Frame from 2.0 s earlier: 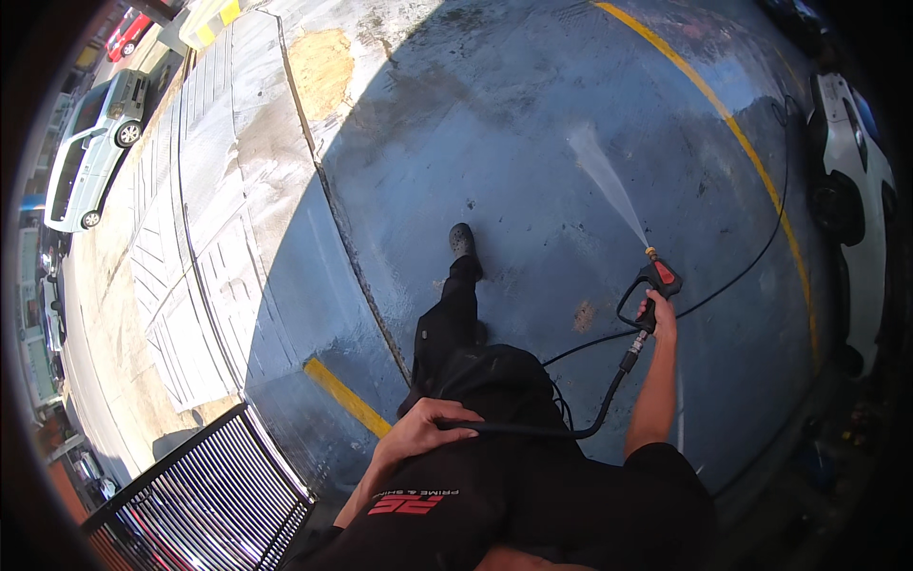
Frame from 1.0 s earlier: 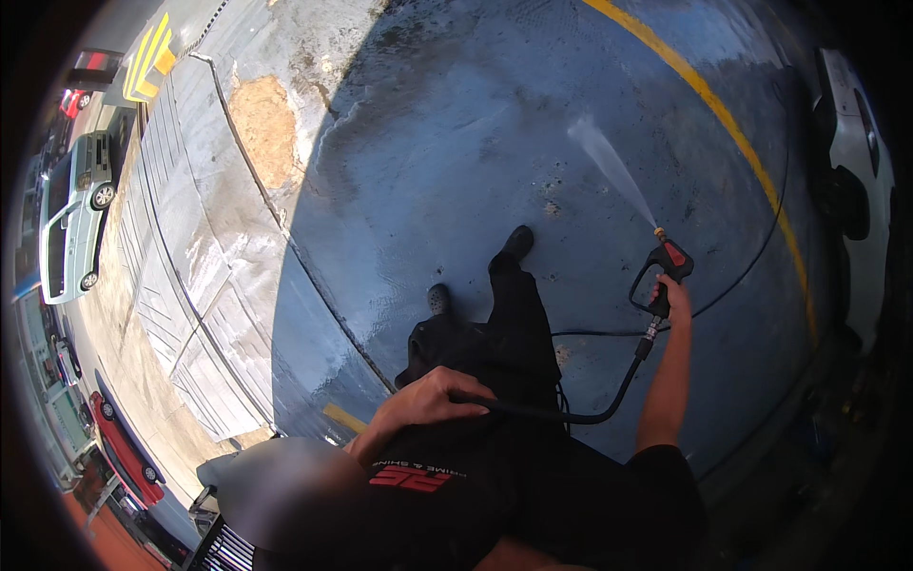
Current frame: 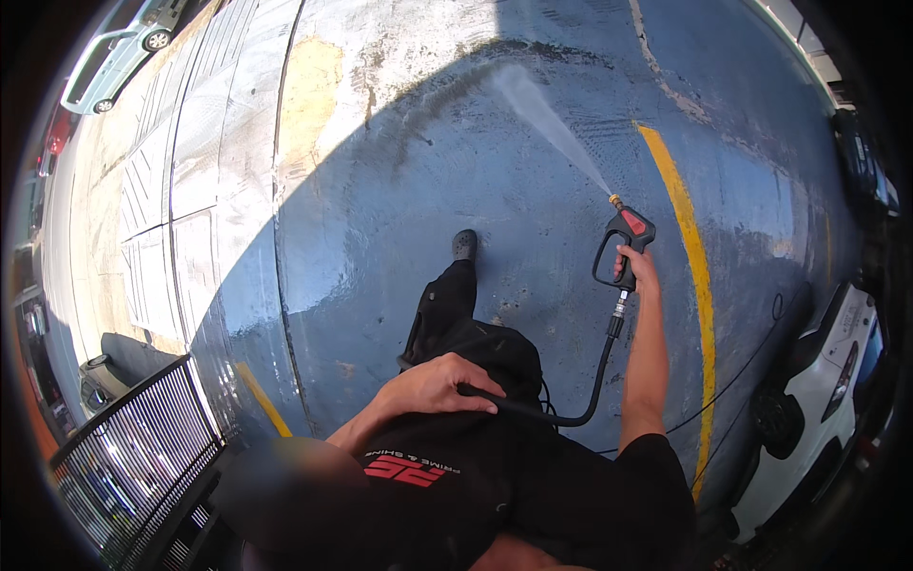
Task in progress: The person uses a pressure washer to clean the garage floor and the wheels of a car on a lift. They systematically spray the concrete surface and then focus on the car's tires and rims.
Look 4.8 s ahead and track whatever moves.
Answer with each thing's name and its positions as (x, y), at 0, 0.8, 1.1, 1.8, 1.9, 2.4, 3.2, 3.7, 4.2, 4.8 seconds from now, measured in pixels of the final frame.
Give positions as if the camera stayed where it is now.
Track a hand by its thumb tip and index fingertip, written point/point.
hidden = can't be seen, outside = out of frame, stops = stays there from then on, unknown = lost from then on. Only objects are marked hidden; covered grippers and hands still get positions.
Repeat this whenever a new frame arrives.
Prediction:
black and red pressure washer spray gun: (629, 234) (559, 163) (505, 192) (298, 368) (282, 396) (263, 374) (231, 279) (225, 259) (223, 200) (223, 145)
black pressure washer hose: (549, 418) (627, 357) (600, 364) (399, 452) (393, 472) (356, 456) (272, 373) (263, 362) (248, 295) (240, 234)
left hand: (494, 411)/(504, 394) (562, 393)/(558, 373) (531, 405)/(522, 389) (347, 514)/(348, 510) (364, 536)/(366, 531) (369, 533)/(374, 529) (242, 428)/(245, 429) (231, 409)/(232, 408) (205, 346)/(206, 345) (192, 288)/(192, 287)
right hand: (615, 250)/(619, 252) (575, 182)/(566, 165) (527, 208)/(513, 184) (309, 378)/(303, 357) (294, 403)/(286, 381) (273, 381)/(260, 358) (239, 284)/(234, 267) (234, 262)/(230, 249) (230, 207)/(227, 189) (229, 150)/(229, 133)

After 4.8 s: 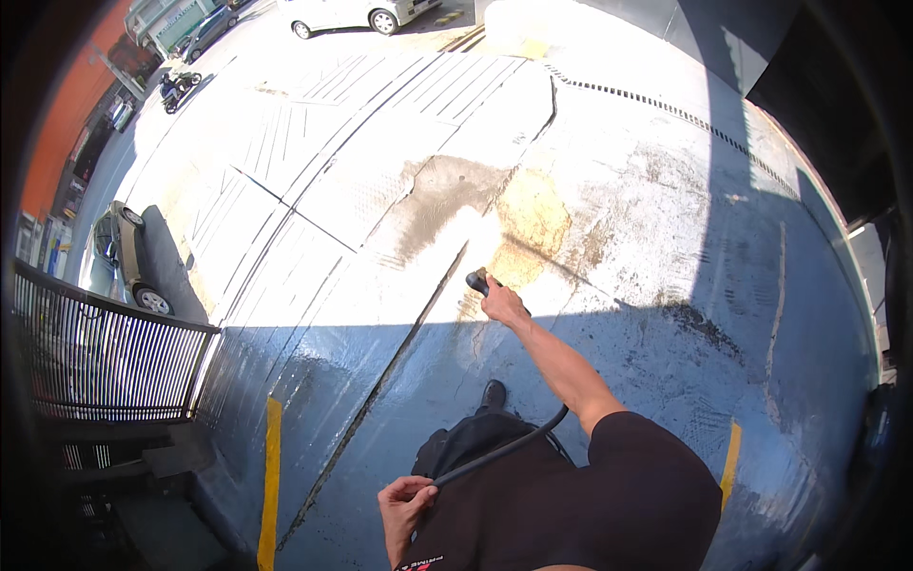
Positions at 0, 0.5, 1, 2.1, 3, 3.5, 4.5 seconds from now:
black and red pressure washer spray gun: (481, 284) (506, 252) (526, 222) (545, 253) (679, 552) (704, 543) (746, 565)
black pressure washer hose: (499, 451) (529, 437) (547, 436) (518, 517) outside outside outside
left hand: (433, 489)/(427, 482) (469, 480)/(464, 471) (488, 484)/(480, 473) (446, 559)/(441, 544) outside outside (798, 547)/(795, 545)
right hand: (488, 301)/(491, 274) (509, 268)/(518, 244) (524, 239)/(536, 211) (539, 274)/(560, 244) (668, 556)/(666, 556) (696, 548)/(693, 550) (744, 568)/(740, 569)

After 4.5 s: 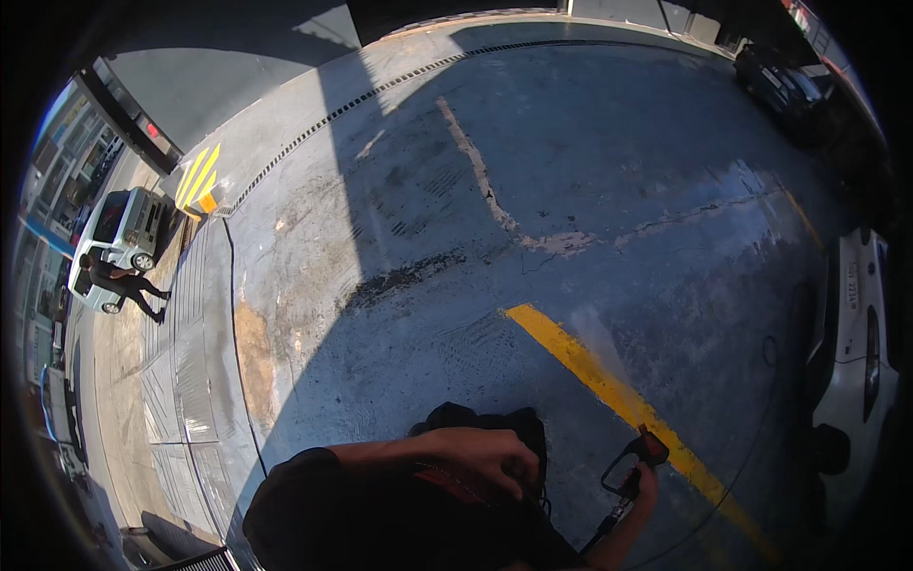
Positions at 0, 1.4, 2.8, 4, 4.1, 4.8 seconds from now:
black and red pressure washer spray gun: (645, 453) (795, 272) (819, 181) (864, 170) (867, 170) hidden
black pressure washer hose: (586, 548) (781, 213) (810, 146) (840, 145) (844, 148) (858, 168)
left hand: (517, 496)/(527, 485) (784, 150)/(782, 147) (810, 117)/(809, 115) (834, 133)/(834, 133) (837, 136)/(837, 138) (842, 164)/(841, 165)
right hand: (639, 462)/(637, 464) (793, 269)/(790, 275) (817, 179)/(816, 182) (861, 169)/(862, 171) (864, 169)/(866, 172) unknown

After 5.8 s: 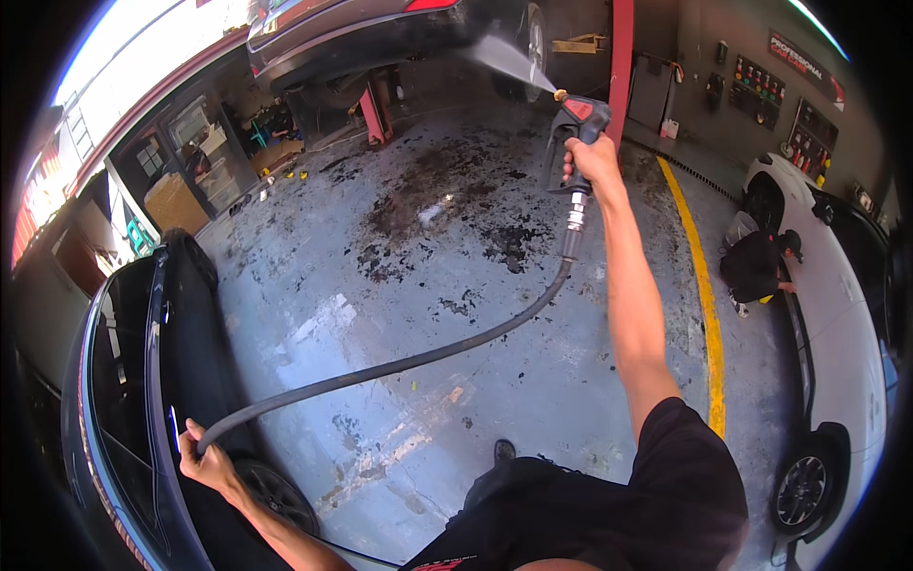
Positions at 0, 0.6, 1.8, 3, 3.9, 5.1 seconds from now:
black and red pressure washer spray gun: (582, 123) (487, 82) (500, 127) (472, 231) (384, 285) (257, 387)
black pressure washer hose: (399, 365) (366, 226) (416, 253) (438, 387) (317, 403) (354, 319)
left hand: (191, 422)/(206, 442) (232, 343)/(238, 358) (241, 331)/(254, 334) (358, 440)/(351, 415) (378, 309)/(374, 323) (216, 420)/(225, 431)
right hand: (566, 142)/(573, 139) (472, 91)/(480, 92) (488, 130)/(492, 134) (464, 237)/(467, 241) (383, 296)/(395, 304) (436, 177)/(431, 182)

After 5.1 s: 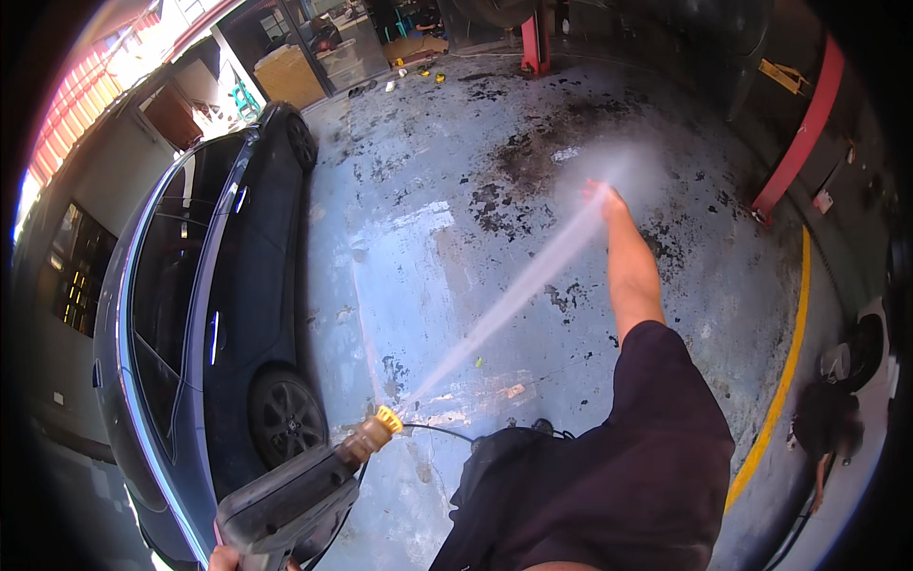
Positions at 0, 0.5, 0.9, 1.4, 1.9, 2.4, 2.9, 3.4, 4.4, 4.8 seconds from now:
black and red pressure washer spray gun: (292, 500) (524, 299) (678, 232) (789, 103) (787, 94) (806, 81) (819, 98) (795, 100) (765, 96) (782, 94)
black pressure washer hose: (435, 430) (378, 414) (389, 434) (641, 277) (648, 256) (669, 279) (671, 324) (641, 322) (612, 314) (636, 313)
left hand: (250, 570)/(255, 539) (498, 342)/(488, 339) (598, 353)/(587, 301) (553, 387)/(553, 382) (551, 362)/(549, 364) (545, 387)/(542, 385) (525, 425)/(523, 420) (506, 428)/(503, 422) (486, 410)/(489, 408) (505, 413)/(504, 409)
right hand: (597, 174)/(587, 175) (537, 307)/(550, 289) (655, 239)/(669, 239) (777, 90)/(775, 95) (775, 80)/(774, 81) (796, 67)/(797, 69) (807, 85)/(804, 87) (782, 92)/(780, 93) (746, 92)/(747, 98) (766, 91)/(765, 94)

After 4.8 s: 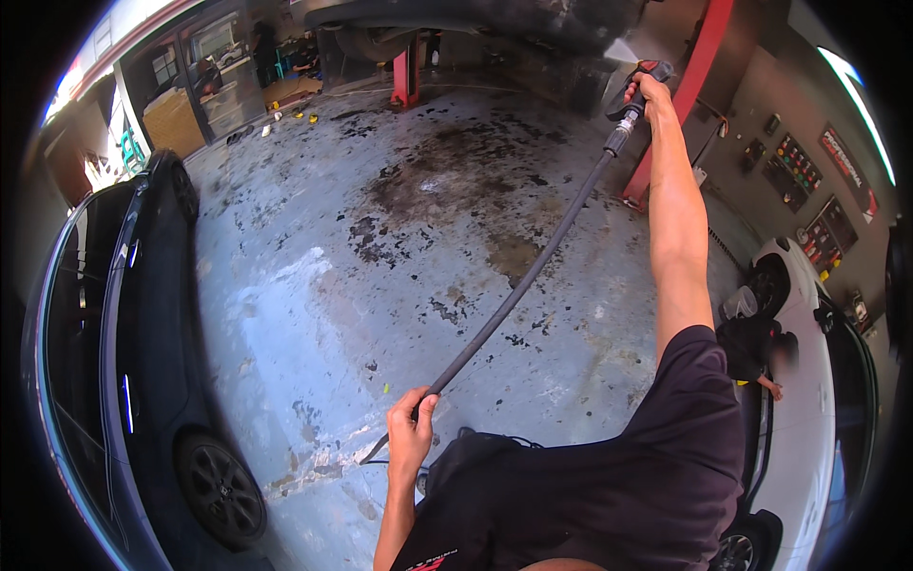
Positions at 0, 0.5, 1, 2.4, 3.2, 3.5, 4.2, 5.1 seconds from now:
black and red pressure washer spray gun: (648, 76) (659, 70) (670, 76) (737, 149) (720, 124) (726, 100) (704, 61) (699, 52)
black pressure washer hose: (534, 274) (549, 275) (573, 305) (736, 372) (751, 293) (754, 262) (743, 189) (720, 154)
left hand: (434, 394)/(431, 392) (445, 395)/(439, 392) (476, 435)/(469, 431) (679, 450)/(670, 446) (702, 349)/(693, 346) (712, 312)/(705, 310) (715, 222)/(710, 218) (705, 178)/(702, 174)
right hand: (631, 76)/(631, 79) (644, 67)/(642, 71) (657, 71)/(655, 74) (734, 160)/(734, 165) (724, 142)/(721, 134) (728, 115)/(727, 113) (709, 68)/(712, 73) (695, 57)/(693, 58)

